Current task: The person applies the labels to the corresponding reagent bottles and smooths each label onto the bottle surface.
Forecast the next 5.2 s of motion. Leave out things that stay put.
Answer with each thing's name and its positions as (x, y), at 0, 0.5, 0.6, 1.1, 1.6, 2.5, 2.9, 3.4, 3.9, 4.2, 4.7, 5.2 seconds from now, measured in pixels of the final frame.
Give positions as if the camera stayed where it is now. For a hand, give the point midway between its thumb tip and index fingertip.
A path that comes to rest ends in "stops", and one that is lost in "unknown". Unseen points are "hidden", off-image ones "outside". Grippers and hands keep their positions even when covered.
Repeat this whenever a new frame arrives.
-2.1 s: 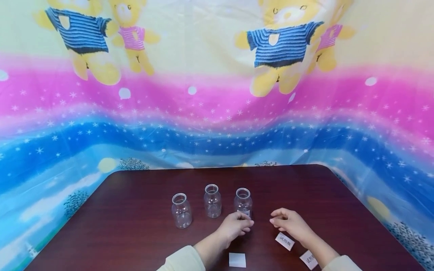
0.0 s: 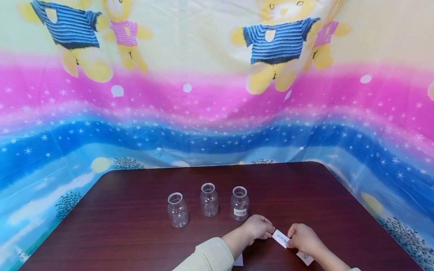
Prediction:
white printed label: (281, 239) (280, 239) (280, 238) (277, 230) (273, 224) (268, 222) (265, 225) (263, 226) (262, 227) (262, 225) (259, 225) (259, 226)
left hand: (277, 230) (278, 234) (278, 235) (274, 229) (269, 221) (263, 220) (260, 222) (257, 225) (258, 224) (257, 224) (254, 225) (253, 225)
right hand: (292, 244) (291, 243) (290, 243) (281, 232) (277, 223) (274, 220) (271, 222) (269, 223) (268, 223) (267, 223) (264, 223) (263, 225)

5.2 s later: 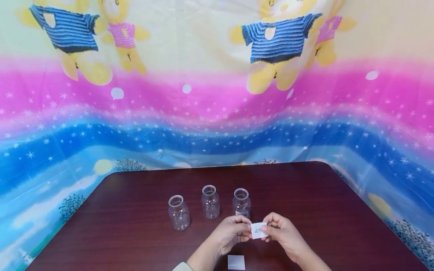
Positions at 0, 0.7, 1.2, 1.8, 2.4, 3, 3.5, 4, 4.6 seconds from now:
white printed label: (260, 230) (256, 231) (255, 232) (253, 231) (255, 235) (253, 234) (252, 231) (250, 236) (249, 238)
blank white backing paper: hidden hidden hidden hidden hidden (249, 229) (247, 230) (243, 234) (235, 244)
left hand: (254, 228) (252, 227) (251, 229) (250, 228) (254, 231) (251, 229) (247, 229) (241, 232) (230, 241)
right hand: (264, 228) (261, 230) (257, 229) (258, 229) (258, 231) (258, 230) (259, 231) (257, 231) (254, 234)

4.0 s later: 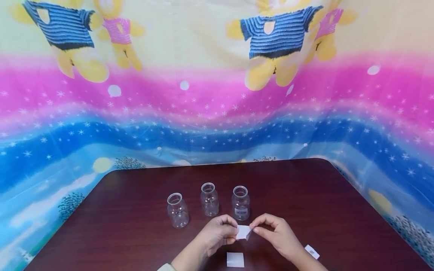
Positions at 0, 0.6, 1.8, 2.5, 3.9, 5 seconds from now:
white printed label: (248, 233) (247, 235) (227, 237) (218, 238) (211, 223) (210, 212)
blank white backing paper: (242, 232) (233, 241) (211, 265) stops
left hand: (239, 230) (228, 238) (209, 244) (214, 234) (207, 221) (207, 215)
right hand: (255, 228) (253, 232) (230, 233) (221, 233) (219, 221) (218, 213)

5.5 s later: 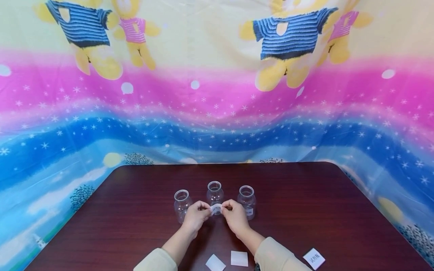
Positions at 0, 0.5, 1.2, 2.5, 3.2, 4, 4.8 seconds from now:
right hand: (223, 209) (224, 208) (223, 208) (226, 197) (224, 200) (224, 202) (232, 213)

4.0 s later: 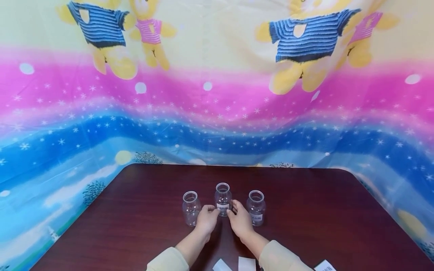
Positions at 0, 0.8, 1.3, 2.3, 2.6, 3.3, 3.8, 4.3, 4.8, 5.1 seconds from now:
left hand: (219, 209) (223, 213) (239, 219) (276, 239) (284, 241) (300, 250) (313, 264) (322, 267) (320, 267) (318, 266)
right hand: (233, 206) (241, 217) (256, 224) (287, 234) (297, 235) (323, 242) (331, 250) (330, 257) (335, 266) (330, 266)

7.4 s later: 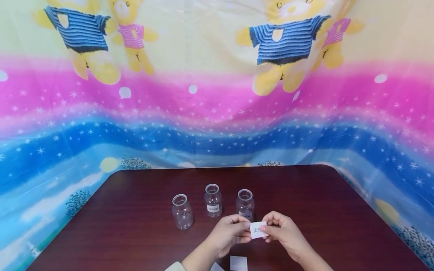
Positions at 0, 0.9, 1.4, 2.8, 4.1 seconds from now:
white printed label: (258, 230) (248, 230) (246, 234) (233, 233) (223, 235)
blank white backing paper: hidden hidden hidden (231, 238) (216, 242)
left hand: (253, 226) (243, 228) (240, 232) (232, 230) (212, 238)
right hand: (264, 228) (253, 229) (251, 232) (237, 233) (227, 232)

